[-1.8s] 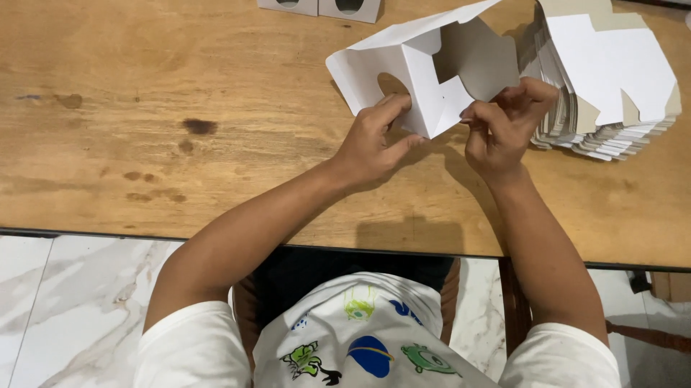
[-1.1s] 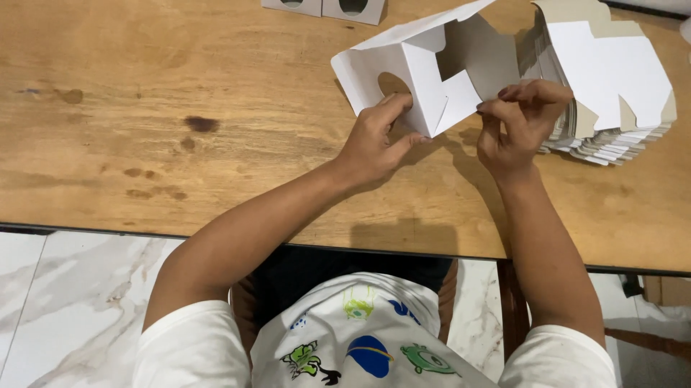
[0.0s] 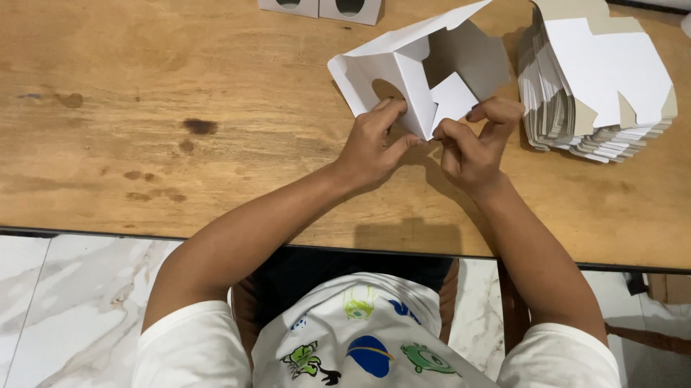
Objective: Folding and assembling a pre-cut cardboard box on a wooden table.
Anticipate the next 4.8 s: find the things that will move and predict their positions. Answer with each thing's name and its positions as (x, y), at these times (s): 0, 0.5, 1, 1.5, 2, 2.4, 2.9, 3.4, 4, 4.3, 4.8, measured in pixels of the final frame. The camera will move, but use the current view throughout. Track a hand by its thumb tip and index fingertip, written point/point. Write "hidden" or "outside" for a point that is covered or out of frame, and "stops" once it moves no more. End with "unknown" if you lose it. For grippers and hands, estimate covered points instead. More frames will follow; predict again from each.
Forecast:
white cardboard box with oval window: (417, 73) (415, 72) (416, 71) (453, 61) (442, 97) (431, 106) (427, 106) (434, 93) (433, 77) (438, 103) (449, 75)
left hand: (424, 132)/(416, 118) (426, 137)/(421, 119) (425, 134)/(412, 126) (422, 138)/(432, 112) (402, 108)/(397, 110) (410, 116)/(392, 104) (392, 113)/(373, 112) (394, 111)/(403, 71) (397, 107)/(392, 66) (418, 142)/(400, 85) (441, 120)/outside
right hand: (447, 118)/(442, 134) (474, 94)/(471, 107) (483, 98)/(474, 93) (513, 81)/(509, 61) (503, 98)/(483, 99) (478, 105)/(462, 113) (435, 124)/(417, 132) (465, 111)/(463, 97) (432, 120)/(460, 117) (467, 105)/(476, 99) (506, 34)/(493, 24)

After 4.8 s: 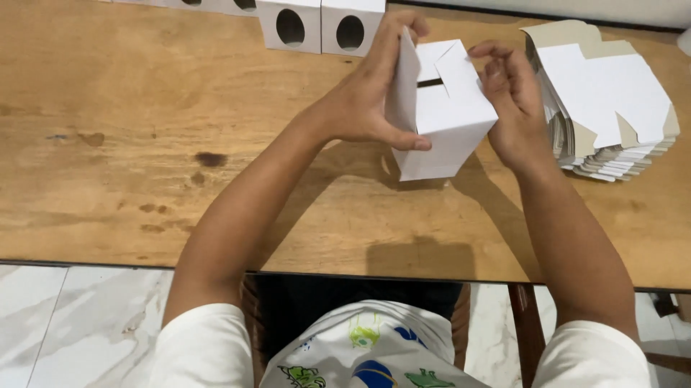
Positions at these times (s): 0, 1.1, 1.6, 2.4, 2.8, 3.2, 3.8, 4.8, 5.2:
white cardboard box with oval window: (439, 108) (420, 79) (429, 85) (411, 77) (398, 66) (414, 60) (469, 25) stops
left hand: (434, 150)/(428, 39) (416, 110)/outside (420, 132)/(394, 4) (423, 142)/outside (413, 134)/outside (417, 127)/outside (425, 7)/outside (469, 28)/(432, 0) (456, 17)/(429, 17)
right hand: (490, 69)/(478, 59) (481, 52)/(481, 76) (492, 60)/(476, 93) (442, 90)/(437, 108) (408, 100)/(416, 109) (493, 31)/(494, 65) (493, 87)/outside (490, 34)/(486, 14) (479, 21)/outside

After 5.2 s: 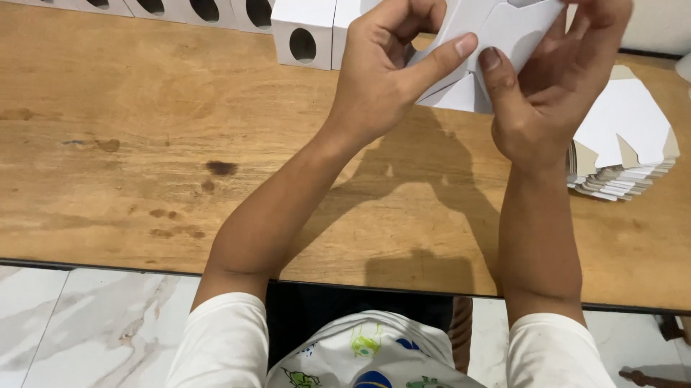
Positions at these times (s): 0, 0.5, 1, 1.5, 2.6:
white cardboard box with oval window: (484, 47) (491, 44) (493, 51) (481, 43) (449, 39)
left hand: (472, 39)/(446, 39) (465, 42)/(438, 45) (473, 65)/(445, 58) (461, 53)/(429, 48) (454, 38)/(437, 21)
right hand: (492, 43)/outside (496, 54)/outside (541, 29)/(583, 2) (542, 48)/outside (482, 42)/(477, 24)

